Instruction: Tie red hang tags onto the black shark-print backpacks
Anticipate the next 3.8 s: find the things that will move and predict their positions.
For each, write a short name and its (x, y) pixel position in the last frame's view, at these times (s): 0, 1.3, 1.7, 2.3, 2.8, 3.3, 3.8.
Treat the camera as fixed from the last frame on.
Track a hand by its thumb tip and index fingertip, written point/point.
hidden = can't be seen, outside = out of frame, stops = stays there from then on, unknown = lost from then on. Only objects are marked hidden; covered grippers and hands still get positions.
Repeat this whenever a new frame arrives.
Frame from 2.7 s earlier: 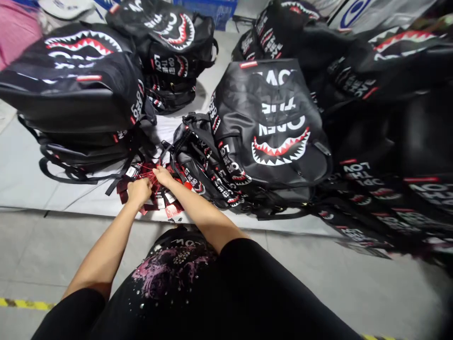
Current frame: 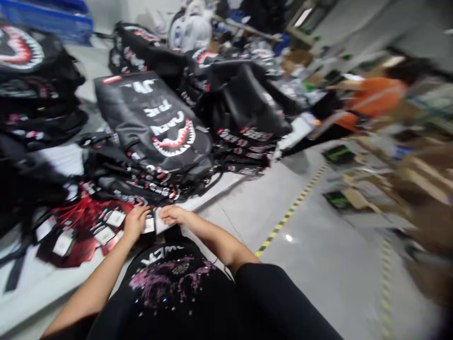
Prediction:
left hand: (147, 213)/(150, 212) (153, 214)/(157, 216) (154, 216)/(159, 219) (154, 217)/(156, 221) (156, 220)/(155, 226) (158, 216)/(158, 217) (159, 214)/(155, 217)
right hand: (158, 217)/(160, 216) (153, 209)/(156, 212) (151, 209)/(155, 212) (152, 210)/(156, 213) (151, 214)/(155, 215) (152, 215)/(154, 214) (154, 209)/(158, 211)

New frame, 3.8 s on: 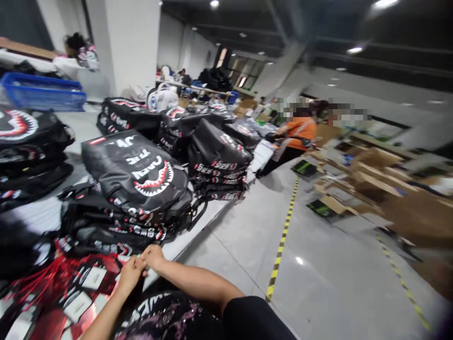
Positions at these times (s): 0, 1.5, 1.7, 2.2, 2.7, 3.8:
red and black hang tag: hidden (147, 295) (146, 294) (146, 291) (136, 287) hidden
left hand: (147, 260)/(142, 264) (143, 270)/(146, 270) (143, 270)/(144, 270) (142, 267)/(142, 268) (107, 263)/(111, 261) (48, 308)/(42, 318)
right hand: (141, 255)/(145, 256) (141, 263)/(144, 264) (141, 263)/(145, 264) (139, 261)/(143, 263) (139, 261)/(144, 263) (44, 262)/(51, 259)

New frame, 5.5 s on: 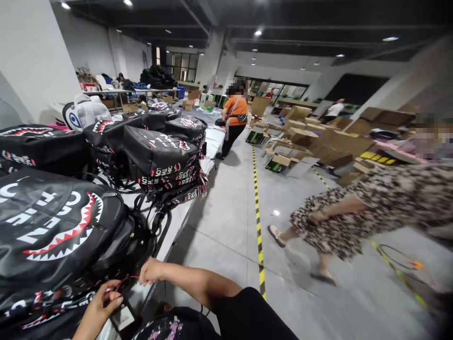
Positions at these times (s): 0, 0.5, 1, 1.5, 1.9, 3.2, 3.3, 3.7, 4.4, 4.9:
red and black hang tag: (124, 318) (116, 313) (129, 332) (131, 326) (129, 327) (130, 330) (130, 331) (131, 326) stops
left hand: (122, 296)/(119, 284) (109, 294)/(109, 289) (126, 294)/(128, 290) (129, 284)/(130, 289) (129, 285)/(129, 290) (131, 290)/(129, 292) (129, 291)/(127, 292) (126, 288)/(126, 290) (127, 291)/(125, 294) (127, 291)/(124, 295)
right hand: (141, 280)/(141, 282) (134, 288)/(137, 287) (126, 287)/(132, 285) (118, 278)/(124, 278) (122, 280)/(125, 279) (121, 282)/(123, 285) (121, 284)/(123, 286) stops

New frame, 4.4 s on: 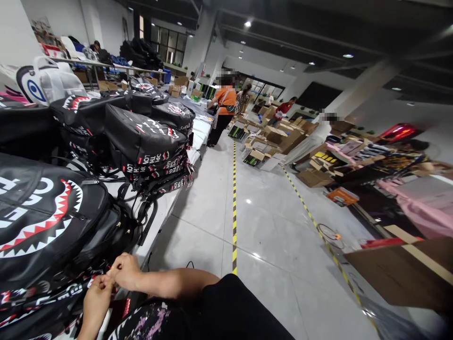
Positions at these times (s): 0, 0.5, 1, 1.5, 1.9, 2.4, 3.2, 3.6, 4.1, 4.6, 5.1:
red and black hang tag: (121, 308) (122, 308) (121, 310) (118, 314) (117, 314) (118, 316) (115, 319) (112, 319) (107, 301) stops
left hand: (114, 278)/(111, 281) (115, 278)/(111, 283) (115, 279)/(115, 278) (113, 279)/(110, 284) (113, 278)/(111, 284) (112, 280)/(110, 285) (112, 282)/(111, 287) (113, 282)/(116, 287) outside outside outside
right hand: (109, 277)/(111, 275) (108, 275)/(109, 273) (107, 275)/(110, 274) (107, 276)/(109, 275) (106, 276)/(109, 275) (105, 277)/(108, 276) (105, 278)/(109, 278) (107, 276)/(112, 280) (117, 270)/(120, 265) outside outside

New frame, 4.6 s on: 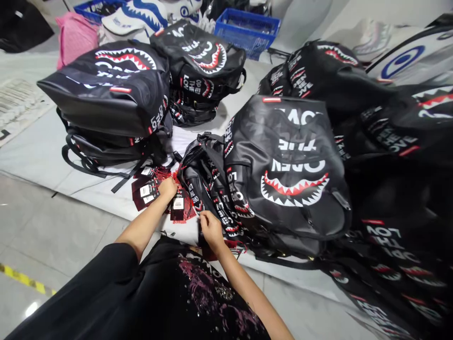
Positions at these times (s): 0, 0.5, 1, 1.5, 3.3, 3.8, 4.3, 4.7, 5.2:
red and black hang tag: hidden (159, 206) (141, 223) (180, 235) hidden (238, 256) (254, 277) (225, 270) (233, 271)
left hand: (178, 184)/(175, 185) (171, 186)/(171, 189) (156, 200)/(154, 202) (202, 220)/(203, 221) (249, 258)/(249, 247) (244, 240)/(243, 235) (251, 264)/(256, 272) (252, 252)/(254, 252) (252, 251)/(255, 255)
right hand: (203, 216)/(198, 216) (172, 180)/(169, 179) (171, 177)/(172, 175) (248, 241)/(243, 240) unknown

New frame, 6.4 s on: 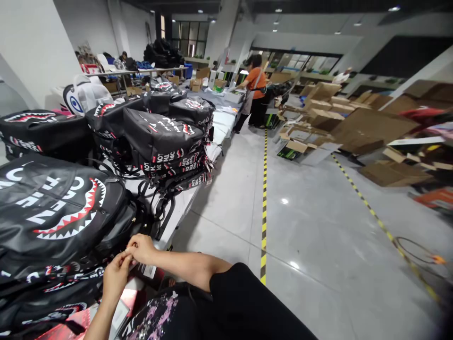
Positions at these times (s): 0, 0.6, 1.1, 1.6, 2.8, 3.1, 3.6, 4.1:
red and black hang tag: (148, 272) (152, 272) (152, 274) (150, 273) (129, 295) (128, 300) (128, 301) (123, 295)
left hand: (131, 255)/(131, 255) (131, 253)/(129, 257) (128, 255)/(126, 258) (126, 256)/(125, 257) (124, 260)/(120, 256) (122, 264)/(124, 263) (118, 270)/(121, 267) outside
right hand: (125, 252)/(126, 251) (123, 253)/(126, 249) (117, 253)/(124, 250) (117, 254)/(123, 250) (118, 263)/(126, 260) (118, 265)/(126, 261) (117, 267)/(125, 262) (113, 273)/(118, 263)

